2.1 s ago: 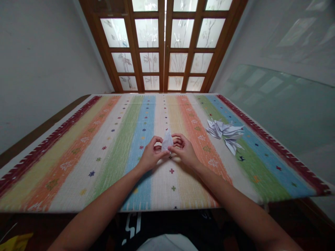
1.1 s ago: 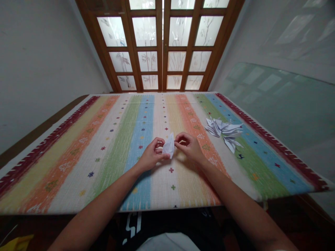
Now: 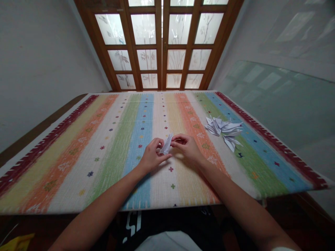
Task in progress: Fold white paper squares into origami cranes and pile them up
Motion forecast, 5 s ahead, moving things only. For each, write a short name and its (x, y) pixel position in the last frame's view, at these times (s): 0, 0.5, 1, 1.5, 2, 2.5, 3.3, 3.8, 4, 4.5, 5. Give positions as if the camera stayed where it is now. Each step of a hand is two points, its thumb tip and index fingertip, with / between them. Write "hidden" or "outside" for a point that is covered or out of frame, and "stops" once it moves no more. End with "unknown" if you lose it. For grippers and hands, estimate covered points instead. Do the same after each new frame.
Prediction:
left hand: (173, 155)/(165, 148) (170, 150)/(164, 149) (172, 153)/(166, 151) (172, 151)/(164, 149) (168, 148)/(157, 143) (166, 148)/(163, 140) (163, 144)/(163, 148) (160, 139)/(159, 146) (159, 140)/(157, 144) (160, 142)/(157, 143) (161, 142)/(156, 141)
right hand: (170, 144)/(171, 141) (171, 141)/(172, 141) (171, 142)/(175, 143) (172, 141)/(182, 140) (166, 150)/(173, 142) (167, 144)/(176, 145) (170, 140)/(170, 146) (171, 141)/(170, 141) (169, 141)/(169, 142) (169, 144)/(168, 141) (171, 142)/(171, 141)

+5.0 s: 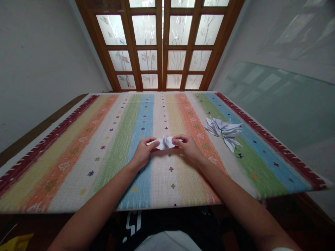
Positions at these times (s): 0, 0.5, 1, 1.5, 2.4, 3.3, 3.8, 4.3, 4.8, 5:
white paper crane: (165, 143) (166, 141) (168, 147) (168, 144) (171, 139) (228, 130) (230, 130) hidden hidden hidden
left hand: (161, 142)/(157, 141) (158, 138)/(154, 136) (164, 145)/(159, 144) (163, 143)/(158, 141) (158, 137)/(157, 135) (163, 141)/(161, 142) (163, 151)/(165, 143) (165, 161)/(165, 143) stops
right hand: (171, 142)/(171, 141) (174, 139)/(172, 137) (171, 146)/(172, 145) (174, 142)/(175, 139) (182, 135)/(181, 134) (234, 130)/(233, 128) (184, 151)/(180, 139) (169, 163)/(166, 143) (170, 158)/(166, 143) (169, 159)/(166, 143)

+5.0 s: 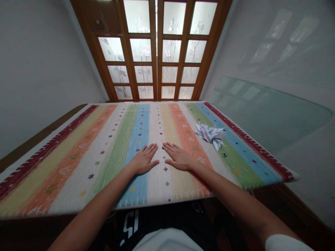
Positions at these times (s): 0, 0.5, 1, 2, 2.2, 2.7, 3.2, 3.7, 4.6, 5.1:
left hand: (159, 162)/(159, 147) (159, 162)/(158, 147) (160, 163)/(159, 146) (156, 156)/(156, 155) (153, 154)/(154, 153) (152, 156)/(151, 157) (161, 154)/(160, 148) (160, 154)/(158, 144) (149, 147)/(147, 151) (150, 148)/(147, 151)
right hand: (164, 161)/(161, 147) (163, 163)/(161, 147) (163, 163)/(161, 145) (165, 157)/(162, 149) (168, 152)/(165, 149) (170, 153)/(169, 154) (166, 160)/(163, 157) (166, 159)/(163, 152) (204, 136)/(206, 129) (208, 134)/(212, 131)

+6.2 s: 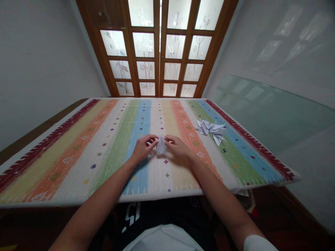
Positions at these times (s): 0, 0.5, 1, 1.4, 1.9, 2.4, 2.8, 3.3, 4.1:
partly folded white paper crane: (161, 145) (167, 141) (166, 134) (162, 141) (156, 140) (161, 143) stops
left hand: (158, 142)/(159, 141) (155, 140)/(155, 141) (153, 144)/(152, 145) (158, 144)/(157, 140) (154, 138)/(154, 138) (160, 145)/(157, 140) (163, 151)/(159, 141) (159, 147)/(159, 139) (162, 147)/(159, 144)
right hand: (163, 143)/(162, 145) (168, 136)/(170, 140) (176, 129)/(176, 132) (167, 136)/(167, 138) (161, 154)/(159, 152) (161, 145)/(162, 142) (163, 141)/(163, 144) (166, 142)/(162, 140) (164, 142)/(165, 137)

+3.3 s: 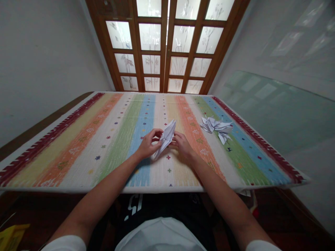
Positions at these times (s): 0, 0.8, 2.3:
right hand: (169, 137)/(166, 136) (168, 138)/(169, 132) (172, 133)/(172, 130)

